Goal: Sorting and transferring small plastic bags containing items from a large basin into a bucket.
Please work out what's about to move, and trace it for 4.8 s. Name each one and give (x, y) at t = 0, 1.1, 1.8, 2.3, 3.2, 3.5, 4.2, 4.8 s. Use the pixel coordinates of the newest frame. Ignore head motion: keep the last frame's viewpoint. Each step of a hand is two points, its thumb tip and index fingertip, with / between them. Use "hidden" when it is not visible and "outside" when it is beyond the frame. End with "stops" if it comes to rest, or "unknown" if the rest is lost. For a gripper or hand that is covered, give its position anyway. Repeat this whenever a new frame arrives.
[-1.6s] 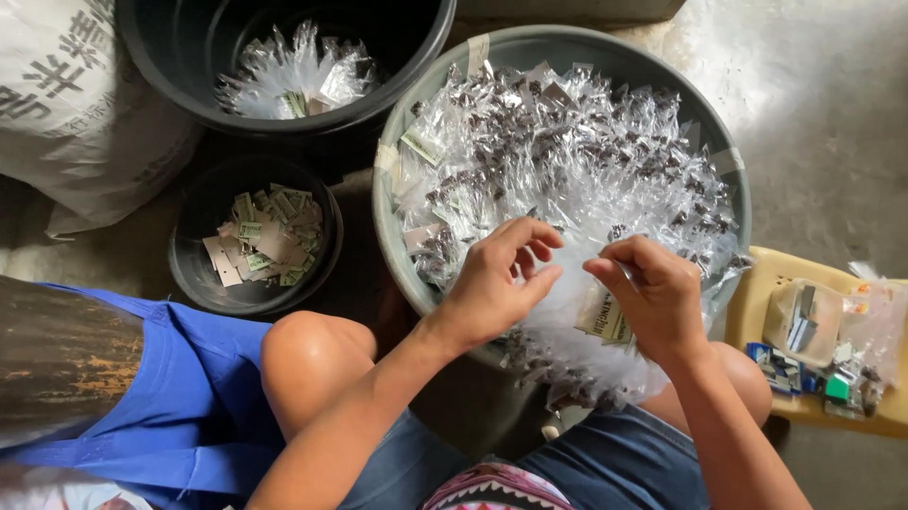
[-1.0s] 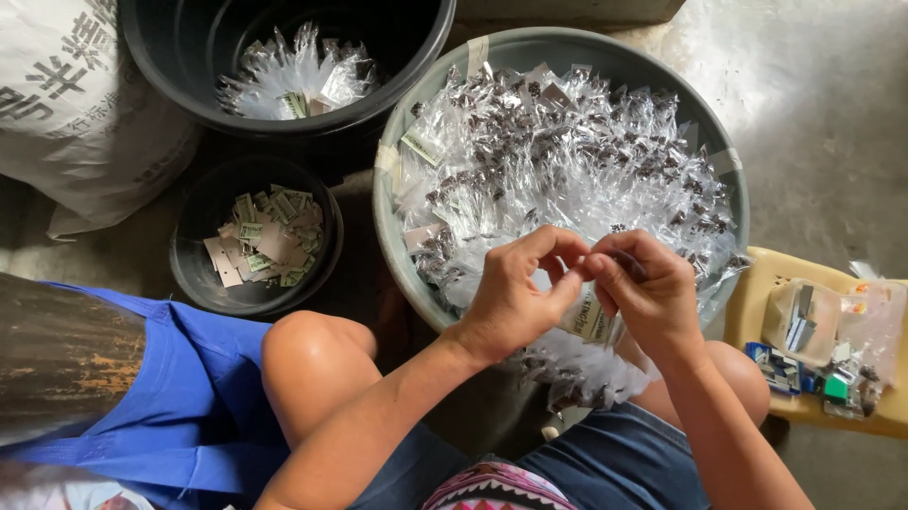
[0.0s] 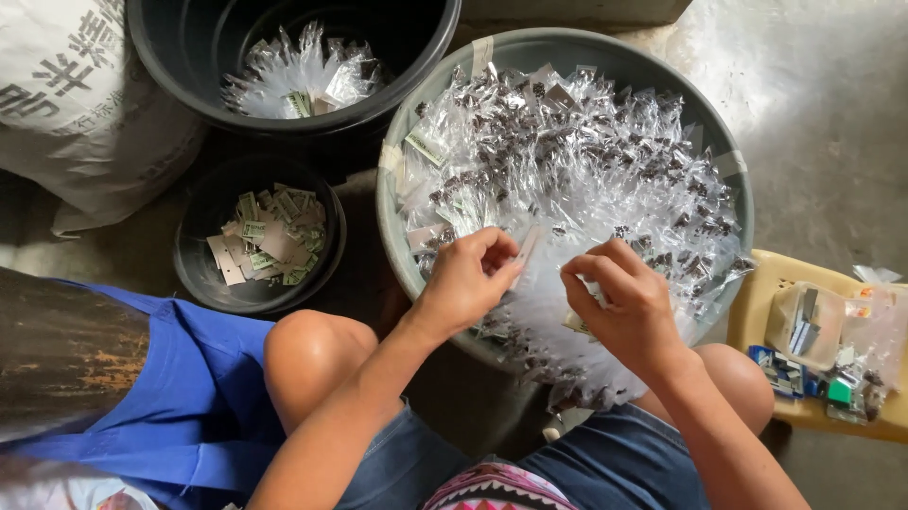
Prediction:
bundle of small labeled plastic bags: (570, 337) (584, 322) (580, 313) (558, 305) (553, 316) (555, 309) (548, 279) (514, 268)
small plastic bag with card label: hidden hidden (426, 204) (510, 202) (542, 258) hidden hidden hidden
left hand: (519, 270)/(519, 254) (600, 254)/(602, 243) (415, 202)/(414, 196) (507, 217)/(512, 195) (541, 237)/(545, 234) (522, 220)/(526, 217) (558, 233)/(568, 196) (547, 197)/(559, 192)
right hand: (571, 268)/(570, 268) (623, 272)/(614, 253) (643, 263)/(636, 254) (548, 222)/(546, 222) (545, 233)/(540, 225) (565, 255)/(568, 244) (553, 185)/(564, 192) (527, 217)/(532, 206)

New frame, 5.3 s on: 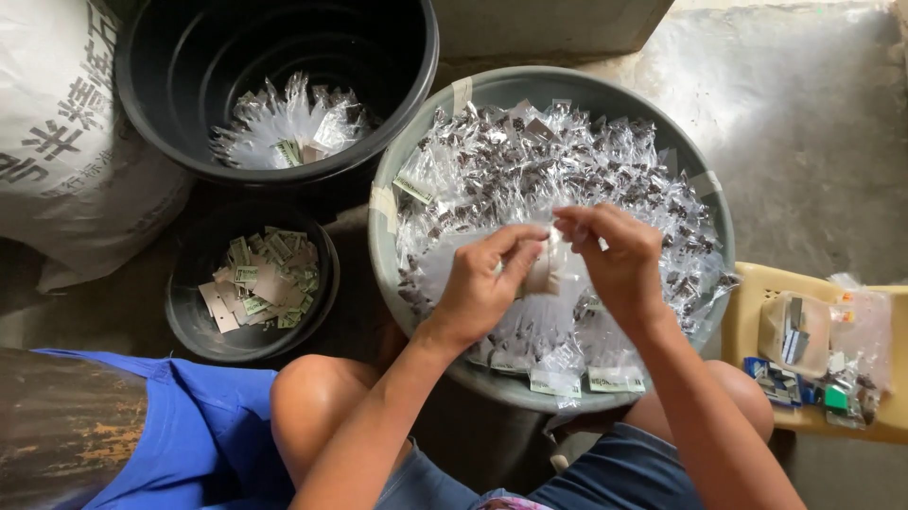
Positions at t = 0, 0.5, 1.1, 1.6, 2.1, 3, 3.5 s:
left hand: (553, 251)/(561, 259) (543, 251)/(550, 247) (528, 253)/(524, 266) (532, 258)/(523, 238) (535, 252)/(540, 246) (527, 261)/(528, 271) (535, 274)/(534, 224)
right hand: (563, 225)/(551, 219) (553, 219)/(557, 226) (555, 246)/(551, 232) (529, 255)/(527, 261) (542, 246)/(545, 240) (551, 241)/(546, 218) (554, 251)/(557, 226)

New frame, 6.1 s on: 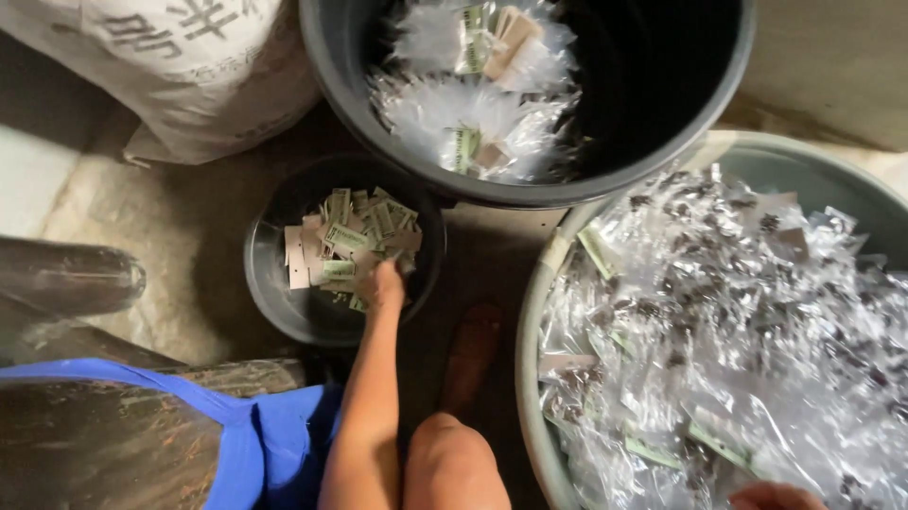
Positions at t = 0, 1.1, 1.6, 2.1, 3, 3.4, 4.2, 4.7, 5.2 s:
left hand: (397, 259)/(388, 271) outside outside outside outside/(745, 497) outside outside outside outside
right hand: (717, 485)/(714, 475) outside outside outside outside outside outside outside outside

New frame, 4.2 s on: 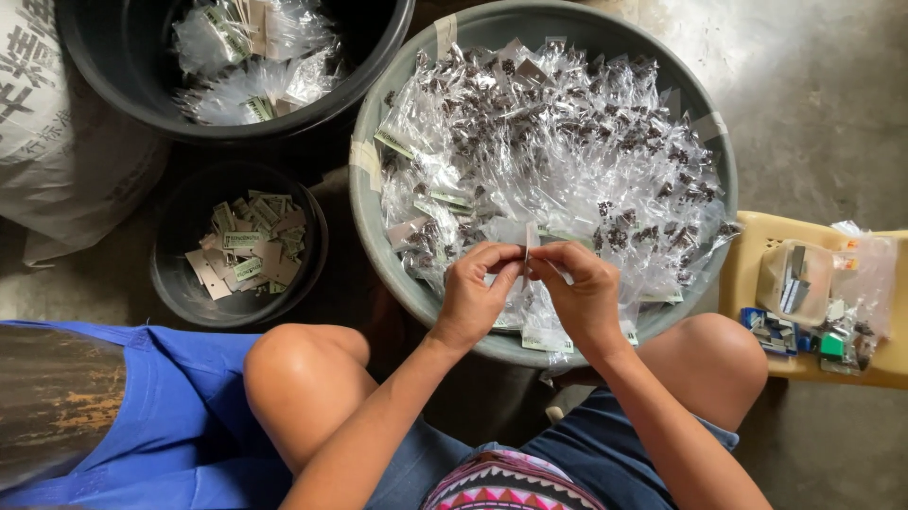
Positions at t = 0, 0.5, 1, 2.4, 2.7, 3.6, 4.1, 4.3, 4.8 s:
bundle of small labeled plastic bags: (531, 264) (528, 266) (531, 276) (592, 326) (605, 316) (563, 313) (560, 301) (564, 288) (565, 283)
clear plastic tie strip: (529, 259) (525, 260) (531, 263) (627, 277) (668, 287) (558, 270) (591, 240) (596, 242) (616, 238)
left hand: (522, 262)/(527, 253) (521, 271)/(527, 249) (527, 279)/(528, 272) (555, 253)/(557, 250) (526, 212)/(530, 210) (554, 275)/(560, 268) (587, 255)/(592, 244) (545, 215)/(539, 217) (458, 180)/(457, 168)
right hand: (532, 262)/(531, 253) (532, 258)/(532, 256) (531, 262)/(530, 266) (622, 273)/(619, 270) (694, 265)/(685, 262) (567, 274)/(559, 269) (605, 254)/(600, 246) (601, 245)/(597, 245) (632, 227)/(626, 228)

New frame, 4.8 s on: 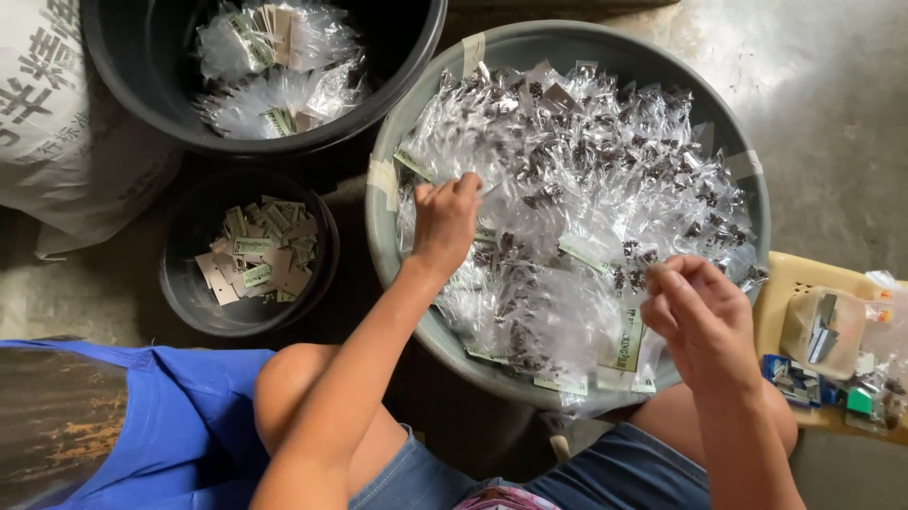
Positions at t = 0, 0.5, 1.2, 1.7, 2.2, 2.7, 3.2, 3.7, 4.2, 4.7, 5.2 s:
bundle of small labeled plastic bags: (589, 329) (564, 334) (555, 319) (562, 288) (573, 292) (562, 327) (576, 347) (591, 341) (600, 315) (604, 314) (592, 317)
clear plastic tie strip: (647, 286) (559, 276) (579, 287) (623, 282) (651, 268) (551, 276) (568, 309) (595, 308) (567, 330) (551, 325) (556, 325)
small plastic bag with card label: (428, 149) (428, 149) (428, 149) (430, 140) (425, 70) (534, 280) (555, 320) (548, 341) stops
left hand: (479, 204)/(479, 193) (553, 283)/(566, 256) (544, 274)/(550, 268) (437, 184)/(430, 182) (406, 92)/(398, 80) (534, 282)/(544, 256) (561, 312)/(569, 309) (531, 327)/(539, 318) (536, 343)/(546, 328) (528, 339)/(540, 322) (544, 335)/(547, 335)
right hand: (666, 277)/(659, 276) (567, 276)/(566, 275) (588, 297)/(591, 286) (644, 282)/(637, 282) (669, 270)/(659, 266) (558, 278)/(554, 278) (568, 322)/(563, 313) (602, 308)/(597, 307) (573, 342)/(568, 331) (554, 332)/(552, 333) (564, 328)/(563, 330)

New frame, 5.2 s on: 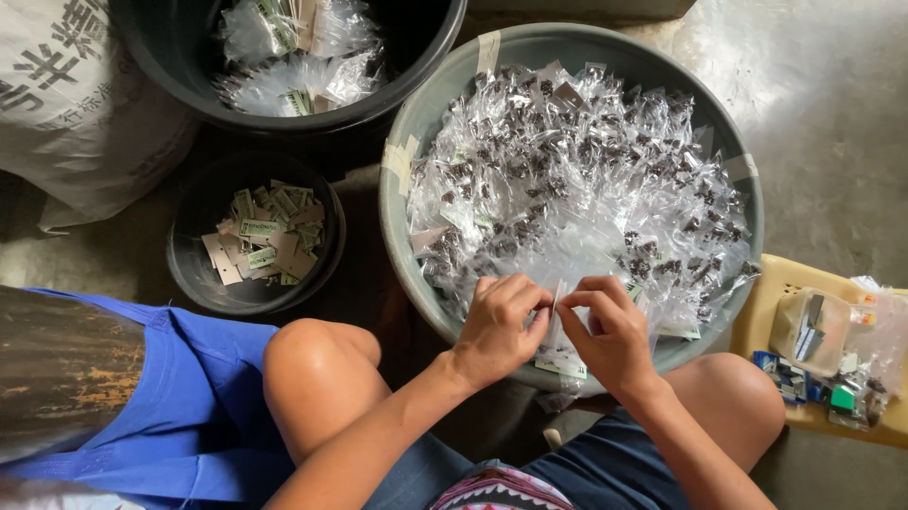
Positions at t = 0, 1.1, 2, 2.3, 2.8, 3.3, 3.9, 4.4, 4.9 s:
bundle of small labeled plastic bags: (593, 295) (586, 305) (606, 321) (605, 324) (560, 321) (560, 318) (564, 299) (600, 326) (612, 328)
clear plastic tie strip: (559, 302) (637, 284) (706, 326) (654, 301) (560, 268) (564, 272) (564, 283) (704, 306) (714, 317)
small plastic bag with card label: hidden hidden (434, 215) (429, 182) (555, 267) (556, 294) hidden hidden hidden
left hand: (547, 309)/(551, 309) (620, 291)/(631, 276) (426, 242)/(438, 242) (420, 191)/(419, 187) (549, 276)/(563, 253) (556, 276)/(569, 269) (540, 278)/(546, 277) (598, 292)/(606, 287) (448, 212)/(450, 218)
right hand: (566, 306)/(565, 306) (647, 302)/(647, 283) (741, 320)/(740, 306) (671, 307)/(667, 290) (571, 269)/(566, 268) (569, 276)/(566, 268) (597, 313)/(594, 297) (742, 308)/(739, 305) (754, 315)/(750, 302)

